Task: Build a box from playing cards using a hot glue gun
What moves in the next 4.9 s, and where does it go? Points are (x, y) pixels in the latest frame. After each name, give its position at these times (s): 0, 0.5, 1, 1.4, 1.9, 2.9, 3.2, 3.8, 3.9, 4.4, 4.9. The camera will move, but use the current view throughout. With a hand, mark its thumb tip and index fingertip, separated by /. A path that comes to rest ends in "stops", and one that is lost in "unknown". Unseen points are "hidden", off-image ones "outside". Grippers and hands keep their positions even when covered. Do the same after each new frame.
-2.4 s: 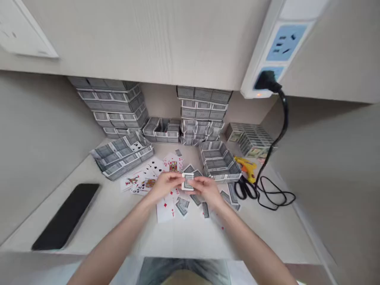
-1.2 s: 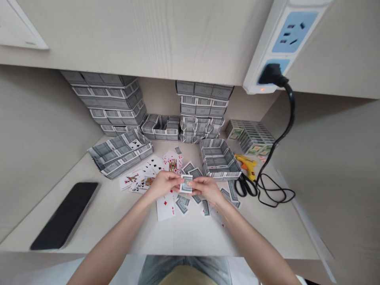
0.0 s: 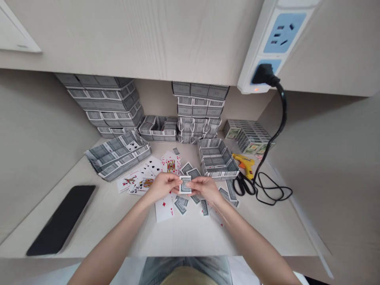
folded gray-backed playing card: (185, 184) (185, 185) (185, 185) (186, 186) (187, 186) (183, 191) (182, 192) (185, 204) (186, 206) (179, 200) (194, 170)
left hand: (187, 183)/(184, 185) (187, 183)/(182, 186) (187, 185)/(182, 187) (188, 184)/(183, 186) (188, 183)/(183, 188) (187, 180)/(181, 186) (186, 178)/(179, 184) (192, 189)/(182, 198) (192, 191)/(181, 199) (188, 187)/(176, 195) (176, 171)/(173, 175)
right hand: (187, 183)/(189, 185) (187, 184)/(189, 186) (186, 184)/(190, 186) (186, 184)/(193, 187) (186, 183)/(194, 186) (183, 186)/(190, 196) (183, 187)/(191, 198) (186, 199)/(193, 207) (187, 201)/(195, 209) (183, 195)/(193, 206) (191, 175)/(190, 178)

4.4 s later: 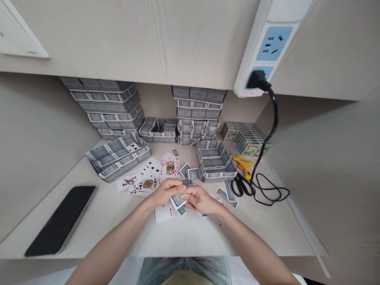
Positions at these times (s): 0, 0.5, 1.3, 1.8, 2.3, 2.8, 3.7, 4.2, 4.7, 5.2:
folded gray-backed playing card: (178, 199) (192, 170) (196, 162) stops
red face playing card: (170, 166) (171, 166) (180, 175) (189, 182) (185, 177) (185, 180) (185, 182) stops
left hand: (187, 188)/(175, 195) (176, 172)/(173, 177) (170, 171)/(172, 175) (188, 186)/(188, 174) (185, 180)/(184, 177) (184, 178)/(182, 181) (184, 181)/(183, 182) stops
right hand: (182, 196)/(192, 207) (190, 176)/(189, 179) (182, 185)/(185, 172) (182, 191)/(180, 183) (183, 187)/(186, 181) (185, 182)/(188, 181) (185, 183)/(191, 182) (185, 182)/(192, 183) (186, 183)/(193, 184) (187, 182)/(194, 185)

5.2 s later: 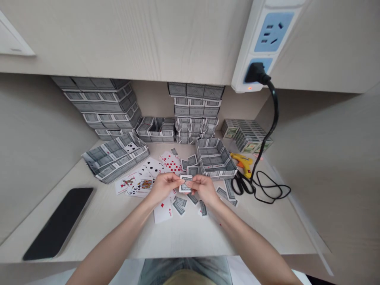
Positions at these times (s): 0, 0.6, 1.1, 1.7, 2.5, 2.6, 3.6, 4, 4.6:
red face playing card: (186, 184) (185, 180) (178, 186) (179, 189) (185, 171) (190, 175) (193, 170) stops
ten of diamonds playing card: (173, 163) (173, 163) (173, 163) (173, 163) (173, 163) (173, 163) (175, 163) (186, 174) (188, 178)
left hand: (185, 181)/(182, 184) (182, 177)/(180, 182) (188, 182)/(189, 178) (182, 177)/(182, 177) (170, 168)/(171, 163) (172, 173)/(169, 161) (177, 174)/(165, 155) (183, 185)/(184, 172) (183, 184)/(184, 171)
right hand: (185, 182)/(192, 184) (183, 180)/(189, 187) (181, 186)/(183, 194) (180, 186)/(181, 195) (187, 177)/(186, 178) (189, 175)/(190, 172) (185, 181)/(185, 171) (187, 183)/(191, 164) (186, 182)/(187, 174)

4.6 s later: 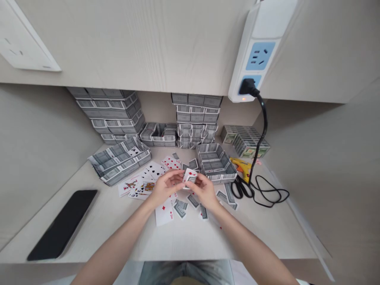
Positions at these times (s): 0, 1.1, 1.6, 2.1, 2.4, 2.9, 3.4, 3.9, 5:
ten of diamonds playing card: (189, 177) (185, 183) (186, 184) (186, 185) (187, 185) (187, 183) (184, 184) (183, 187) (185, 188)
left hand: (184, 186)/(185, 174) (184, 182)/(182, 185) (184, 183)/(183, 186) (184, 184)/(184, 186) (184, 184)/(184, 187) (184, 181)/(184, 186) (183, 183)/(182, 185) (183, 185)/(180, 187) (186, 185)/(180, 189)
right hand: (187, 184)/(188, 176) (187, 181)/(185, 188) (187, 181)/(185, 188) (187, 181)/(185, 189) (188, 181)/(186, 189) (190, 180)/(186, 186) (188, 185)/(185, 189) (186, 188)/(186, 187) (187, 185)/(190, 187)

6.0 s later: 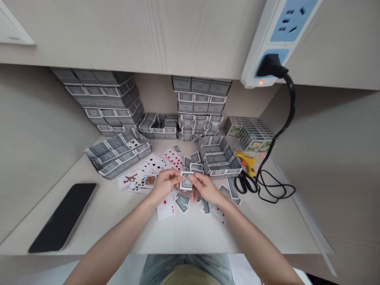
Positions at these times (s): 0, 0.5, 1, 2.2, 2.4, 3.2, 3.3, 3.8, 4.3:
ten of diamonds playing card: (186, 180) (185, 182) (186, 181) (184, 181) (182, 182) (180, 180) (180, 180) (172, 175) (189, 179)
left hand: (186, 176)/(182, 180) (186, 177)/(182, 181) (186, 176)/(182, 181) (195, 185)/(194, 183) (192, 184)/(192, 183) (191, 176)/(189, 181) (191, 176)/(190, 181) (180, 167)/(178, 174) (185, 174)/(184, 163)
right hand: (189, 176)/(191, 183) (187, 180)/(186, 192) (187, 182)/(182, 192) (182, 190)/(189, 199) (180, 188)/(187, 202) (179, 189)/(183, 204) (179, 190)/(185, 202) (238, 153)/(233, 152) (246, 181)/(247, 174)

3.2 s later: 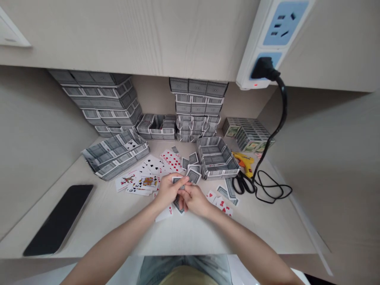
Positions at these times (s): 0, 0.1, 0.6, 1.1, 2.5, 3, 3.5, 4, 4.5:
ten of diamonds playing card: (178, 181) (178, 181) (170, 176) (187, 180) (188, 176) (188, 176) hidden hidden hidden
left hand: (188, 177)/(187, 182) (189, 177)/(187, 182) (178, 168)/(176, 175) (183, 175)/(182, 164) (172, 184)/(175, 183) (172, 175)/(177, 173) (180, 171)/(183, 162) (180, 171)/(177, 157) (178, 165)/(171, 150)
right hand: (176, 191)/(181, 205) (177, 191)/(183, 204) (235, 155)/(231, 153) (243, 182)/(244, 175) (253, 177)/(254, 176) (252, 181)/(255, 182) (182, 179)/(180, 183) stops

